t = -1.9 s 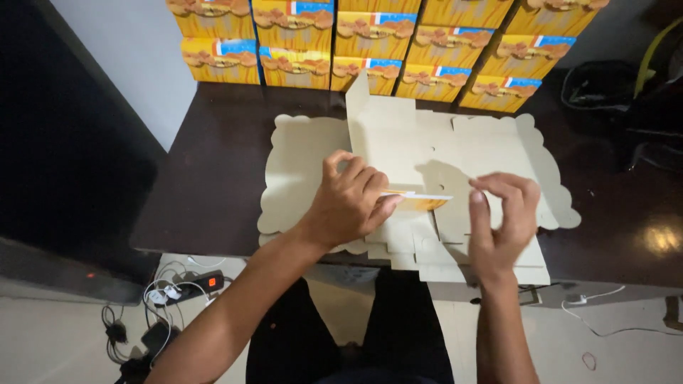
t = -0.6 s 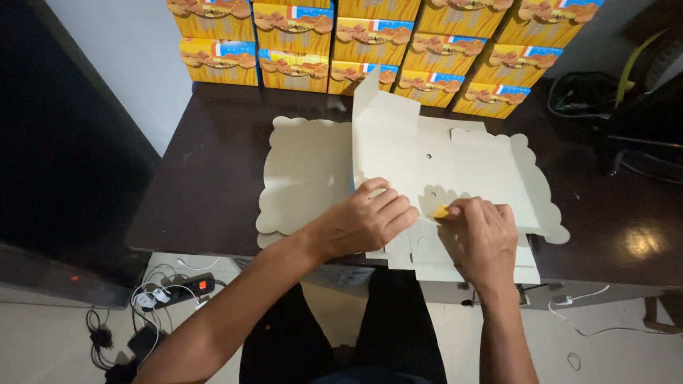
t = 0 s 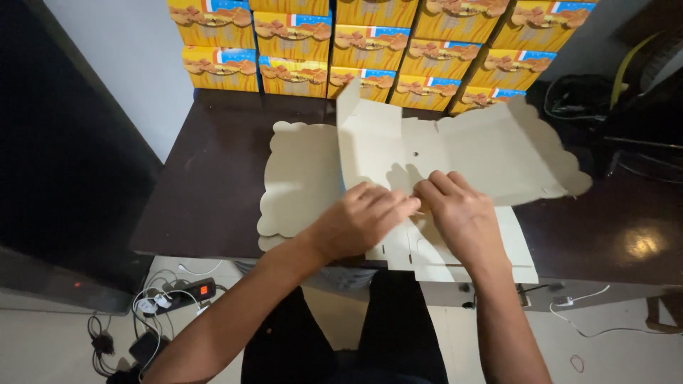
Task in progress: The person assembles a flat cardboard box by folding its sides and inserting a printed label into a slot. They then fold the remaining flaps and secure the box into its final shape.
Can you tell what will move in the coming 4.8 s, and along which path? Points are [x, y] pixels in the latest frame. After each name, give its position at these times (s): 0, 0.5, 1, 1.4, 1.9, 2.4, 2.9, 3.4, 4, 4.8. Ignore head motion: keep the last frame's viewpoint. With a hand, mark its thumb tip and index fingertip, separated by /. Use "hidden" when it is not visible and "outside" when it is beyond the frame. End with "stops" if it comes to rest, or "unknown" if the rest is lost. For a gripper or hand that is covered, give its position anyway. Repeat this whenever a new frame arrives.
yellow and blue printed cardboard box: [438, 158] [426, 145] [413, 144] [405, 132] [404, 132] [394, 138] [381, 135] stops
left hand: [402, 211]/[415, 203] [397, 187]/[404, 178] [420, 183]/[430, 192] [437, 167]/[429, 182] [423, 171]/[421, 180] [414, 181]/[409, 181] [408, 181]/[409, 181] [408, 179]/[413, 179] [412, 177]/[416, 181] [416, 171]/[420, 176]
right hand: [431, 192]/[425, 201] [434, 195]/[410, 179] [422, 204]/[414, 190] [407, 202]/[393, 194] [400, 205]/[399, 202] [410, 208]/[406, 209] [417, 200]/[418, 203] [418, 199]/[414, 200] [417, 198]/[416, 201] [423, 192]/[423, 197]

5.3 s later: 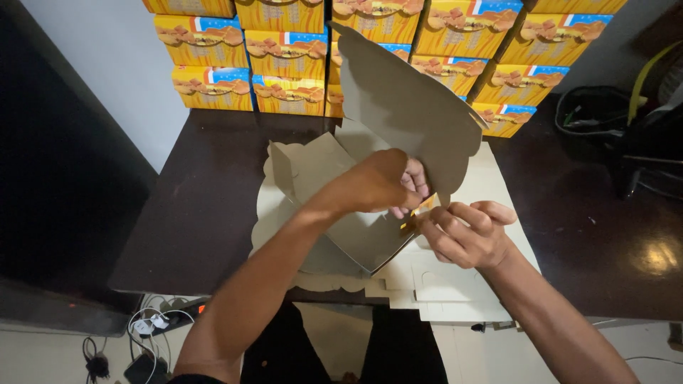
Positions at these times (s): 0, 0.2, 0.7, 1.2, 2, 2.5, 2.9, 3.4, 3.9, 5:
left hand: [416, 205]/[420, 201] [416, 204]/[420, 201] [417, 202]/[421, 203] [414, 201]/[419, 200] [409, 204]/[424, 189] [413, 205]/[434, 191] [409, 204]/[428, 201] [411, 210]/[425, 205] [404, 210]/[429, 188] [400, 223]/[411, 200]
right hand: [425, 227]/[423, 224] [427, 233]/[421, 226] [421, 227]/[417, 224] [427, 231]/[407, 217] [427, 229]/[404, 221] [427, 226]/[426, 224] [427, 227]/[428, 226] [431, 222]/[424, 221] [432, 228]/[412, 220] [433, 235]/[417, 224]

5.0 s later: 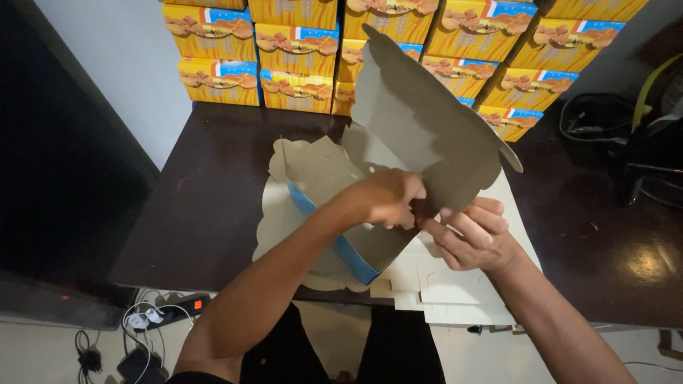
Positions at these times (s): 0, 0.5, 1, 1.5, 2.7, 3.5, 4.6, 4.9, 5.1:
yellow and blue printed cardboard box: [393, 158] [391, 158] [418, 161] [425, 149] [428, 143] [445, 144] [446, 128] [443, 122] [441, 123]
left hand: [407, 224]/[417, 201] [413, 198]/[420, 209] [312, 70]/[316, 62] [365, 135]/[358, 89] [393, 116]/[369, 75] [443, 192]/[472, 163] [431, 172]/[459, 166] [437, 168]/[457, 161] [442, 171]/[462, 161]
right hand: [441, 237]/[424, 225] [452, 225]/[440, 220] [508, 169]/[483, 164] [508, 155]/[492, 154] [456, 200]/[443, 196] [478, 191]/[480, 175] [449, 198]/[443, 194] [456, 196]/[445, 194] [458, 190]/[449, 194]

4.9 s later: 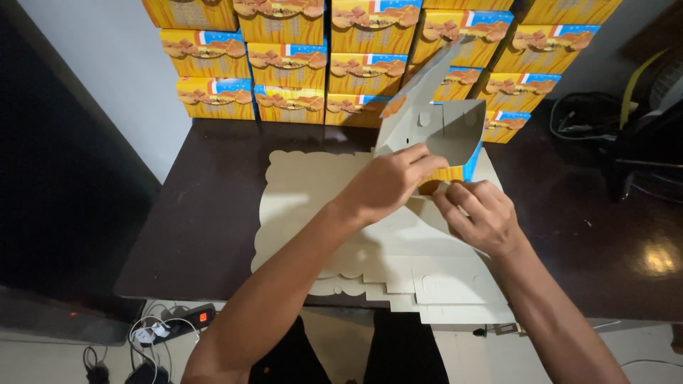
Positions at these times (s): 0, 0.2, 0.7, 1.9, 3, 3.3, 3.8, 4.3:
yellow and blue printed cardboard box: [430, 128] [427, 129] [443, 124] [447, 125] [438, 123] [442, 135] [436, 137] [417, 132]
left hand: [427, 173]/[446, 165] [432, 175]/[450, 164] [455, 214]/[475, 154] [402, 162]/[419, 165] [405, 154]/[410, 142] [412, 163]/[413, 159] [438, 157]/[446, 135] [452, 167]/[479, 156]
right hand: [447, 199]/[436, 197] [447, 193]/[439, 197] [499, 166]/[490, 163] [517, 159]/[491, 172] [489, 160]/[493, 178] [485, 163]/[472, 178] [476, 167]/[483, 179] [457, 172]/[461, 185]

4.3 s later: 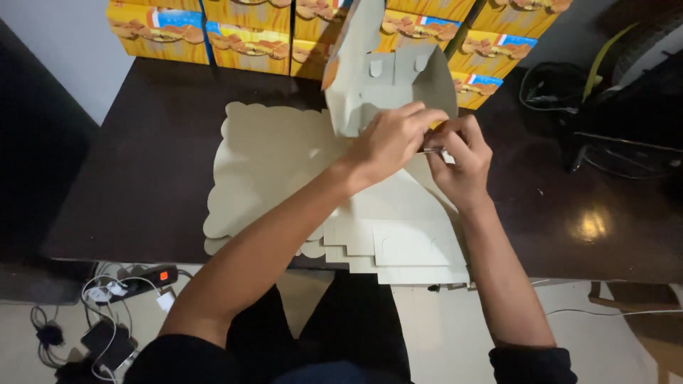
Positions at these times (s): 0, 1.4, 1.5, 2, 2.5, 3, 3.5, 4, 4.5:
yellow and blue printed cardboard box: [390, 83] [385, 99] stops
left hand: [423, 124]/[450, 113] [407, 136]/[412, 141] [406, 141]/[420, 139] [409, 141]/[418, 137] [404, 146]/[413, 144] [413, 148]/[423, 141] [413, 145]/[427, 140] [410, 145]/[430, 139] [419, 157]/[439, 147]
right hand: [427, 130]/[430, 143] [420, 166]/[418, 159] [418, 162]/[415, 162] [406, 172]/[412, 177] [416, 172]/[415, 169] [424, 158]/[426, 165] [428, 156]/[430, 167] [433, 157]/[430, 166] [435, 155]/[434, 165]

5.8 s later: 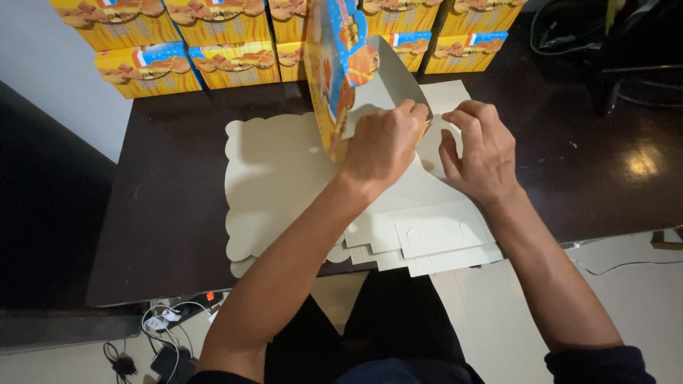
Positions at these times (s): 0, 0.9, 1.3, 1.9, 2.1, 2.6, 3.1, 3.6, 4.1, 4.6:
yellow and blue printed cardboard box: [363, 85] [369, 84] [379, 81] [395, 92] [405, 87] [418, 79] [405, 78] [392, 75] [385, 93] [386, 88]
left hand: [403, 127]/[413, 130] [409, 132]/[417, 122] [426, 131]/[431, 124] [405, 91]/[427, 71] [431, 92]/[464, 78] [411, 116]/[388, 104] [373, 122]/[379, 132] [385, 132]/[391, 138] [389, 145]/[387, 159] [394, 146]/[396, 156]
right hand: [448, 131]/[446, 115] [433, 138]/[434, 121] [434, 128]/[441, 127] [460, 113]/[461, 118] [474, 106]/[470, 112] [506, 113]/[498, 100] [463, 115]/[462, 115] [416, 147]/[416, 143] [407, 169]/[410, 169] [417, 163]/[413, 159]

